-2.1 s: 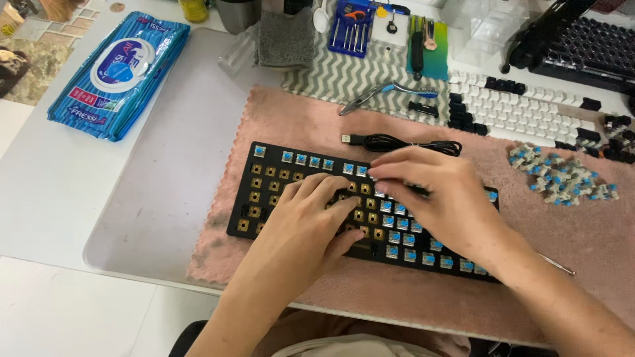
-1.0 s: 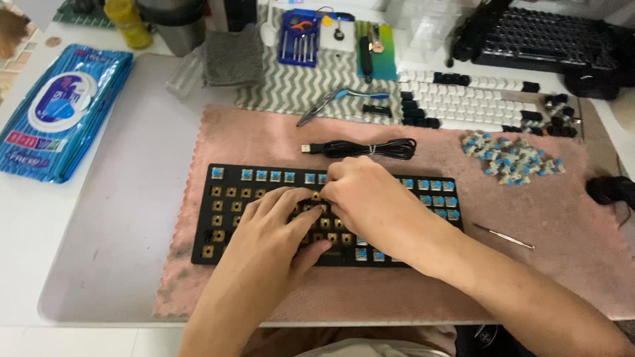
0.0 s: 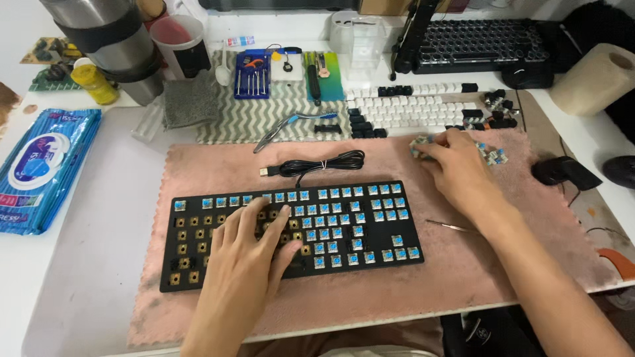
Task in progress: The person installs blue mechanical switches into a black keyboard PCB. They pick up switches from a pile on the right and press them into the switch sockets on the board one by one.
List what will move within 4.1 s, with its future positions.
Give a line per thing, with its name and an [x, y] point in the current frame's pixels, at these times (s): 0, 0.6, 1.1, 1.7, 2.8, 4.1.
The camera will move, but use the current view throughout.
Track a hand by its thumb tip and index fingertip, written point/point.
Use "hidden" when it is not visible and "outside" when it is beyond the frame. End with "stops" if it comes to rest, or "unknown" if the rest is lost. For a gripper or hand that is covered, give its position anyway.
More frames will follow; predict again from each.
blue mechanical switch: hidden hidden [352, 198] [319, 205] [281, 237] hidden
left hand: [297, 244]/[287, 209] [287, 244]/[287, 210] [284, 244]/[283, 209] [276, 244]/[273, 221] [263, 247]/[266, 214] [254, 245]/[264, 227]
right hand: [424, 162]/[417, 149] [417, 154]/[422, 148] [356, 214]/[350, 179] [328, 216]/[319, 190] [286, 251]/[276, 225] [298, 216]/[284, 214]

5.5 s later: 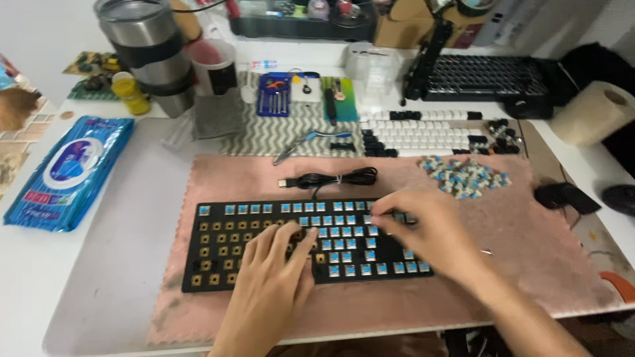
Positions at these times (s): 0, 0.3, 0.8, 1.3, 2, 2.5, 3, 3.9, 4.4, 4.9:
blue mechanical switch: hidden hidden hidden hidden hidden [415, 184] [361, 204] [324, 239] [331, 241] [322, 242]
left hand: [308, 263]/[315, 231] [311, 263]/[317, 230] [302, 261]/[311, 235] [303, 262]/[312, 232] [307, 260]/[319, 231] [331, 223]/[352, 208] [317, 211]/[335, 212] [327, 249]/[324, 227] [328, 249]/[340, 233] [316, 248]/[328, 237]
right hand: [373, 221]/[372, 214] [482, 197]/[470, 179] [442, 199]/[435, 173] [444, 197]/[435, 180] [456, 201]/[443, 188] [418, 194]/[407, 183] [364, 195]/[356, 187] [341, 244]/[336, 237] [341, 261]/[342, 240] [331, 249]/[323, 240]

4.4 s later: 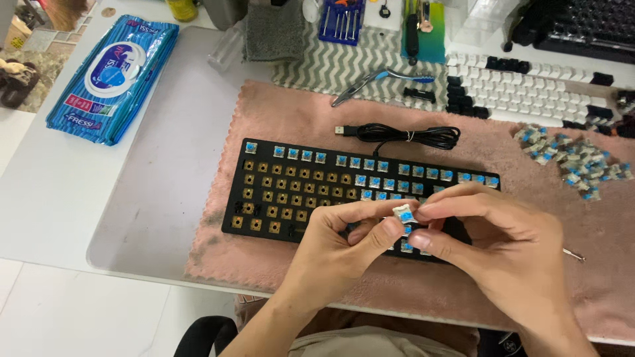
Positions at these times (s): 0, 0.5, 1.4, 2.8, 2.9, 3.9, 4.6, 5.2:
blue mechanical switch: [404, 213] [392, 211] [367, 209] [367, 207] [368, 207] hidden hidden [365, 207]
blue mechanical switch: hidden hidden hidden hidden hidden [377, 218] [387, 202] [370, 222]
left hand: [401, 223]/[414, 204] [387, 219]/[399, 206] [287, 159]/[312, 143] [321, 173]/[339, 168] [322, 174]/[337, 168] [364, 201]/[357, 242] [359, 199]/[385, 203] [291, 166]/[314, 152]
right hand: [414, 240]/[421, 215] [404, 223]/[395, 210] [376, 216]/[368, 209] [377, 209]/[370, 202] [378, 217]/[369, 205] [375, 225]/[370, 204] [392, 211]/[388, 200] [377, 230]/[369, 224]

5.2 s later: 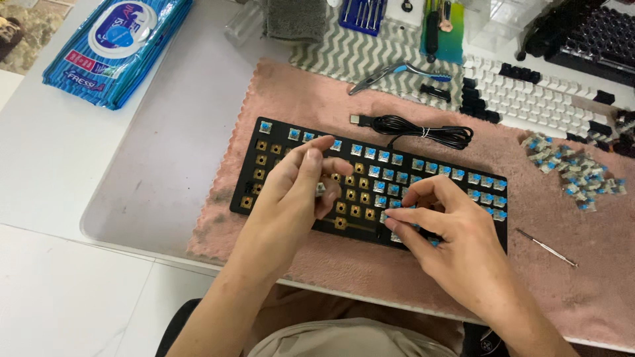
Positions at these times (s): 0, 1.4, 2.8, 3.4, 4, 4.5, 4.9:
blue mechanical switch: [320, 187] [376, 198] [374, 208] [371, 214] stops
left hand: [313, 152]/[335, 140] [386, 215]/[375, 187] [374, 216]/[376, 197] [301, 162]/[329, 131] [353, 171]/[344, 164] [348, 174]/[350, 164] [345, 171]/[346, 158]
right hand: [391, 224]/[383, 218] [411, 213]/[409, 200] [389, 217]/[383, 209] [377, 220]/[380, 214] [372, 213]/[382, 217] [375, 216]/[372, 216] [370, 214]/[387, 231]

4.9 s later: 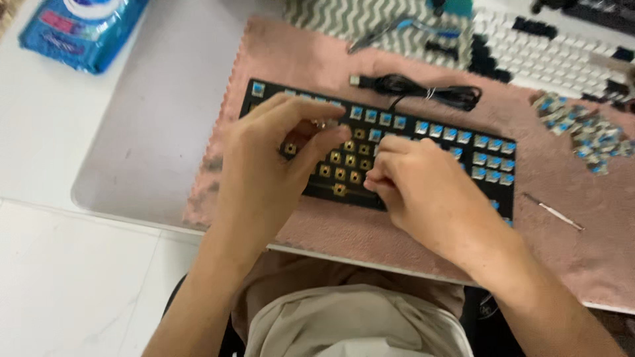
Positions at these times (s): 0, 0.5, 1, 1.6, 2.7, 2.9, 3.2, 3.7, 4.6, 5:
blue mechanical switch: [325, 124] [323, 122] [336, 141] [333, 141] [327, 135] [326, 135] [326, 136] [326, 136] [340, 135] [341, 133]
left hand: [344, 130]/[345, 116] [344, 127]/[341, 116] [351, 145]/[347, 138] [345, 142]/[340, 137] [341, 139]/[338, 133] [341, 140]/[338, 132] [342, 141]/[338, 134] [341, 141]/[341, 133] [354, 144]/[354, 128] [355, 140]/[354, 124]
right hand: [373, 180]/[390, 197] [375, 184]/[375, 176] [372, 183]/[372, 175] [381, 176]/[381, 177] [393, 190]/[381, 176] [387, 189]/[383, 177] [380, 185]/[377, 179] [378, 181]/[379, 180] [387, 170]/[389, 167] [375, 184]/[409, 184]

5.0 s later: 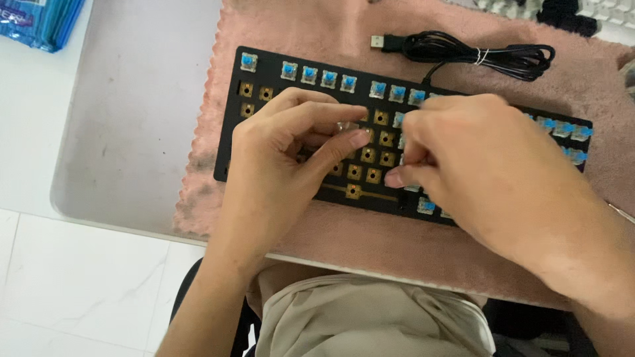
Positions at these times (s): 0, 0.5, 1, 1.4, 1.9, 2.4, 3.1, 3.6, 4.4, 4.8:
blue mechanical switch: [347, 126] [370, 153] [389, 155] [412, 157] [382, 160] [387, 159] [388, 163] [388, 160] [397, 162] [401, 163]
left hand: [365, 135]/[366, 112] [386, 178]/[371, 149] [390, 175]/[376, 157] [385, 181]/[374, 147] [326, 141]/[330, 129] [341, 147]/[345, 134] [383, 169]/[380, 151] [373, 157]/[386, 145] [390, 156]/[388, 135] [393, 156]/[387, 123]
right hand: [390, 179]/[434, 182] [402, 168]/[397, 147] [408, 168]/[398, 156] [428, 161]/[422, 156] [407, 177]/[398, 167] [417, 179]/[415, 173] [401, 163]/[404, 147] [388, 166]/[421, 146] outside outside

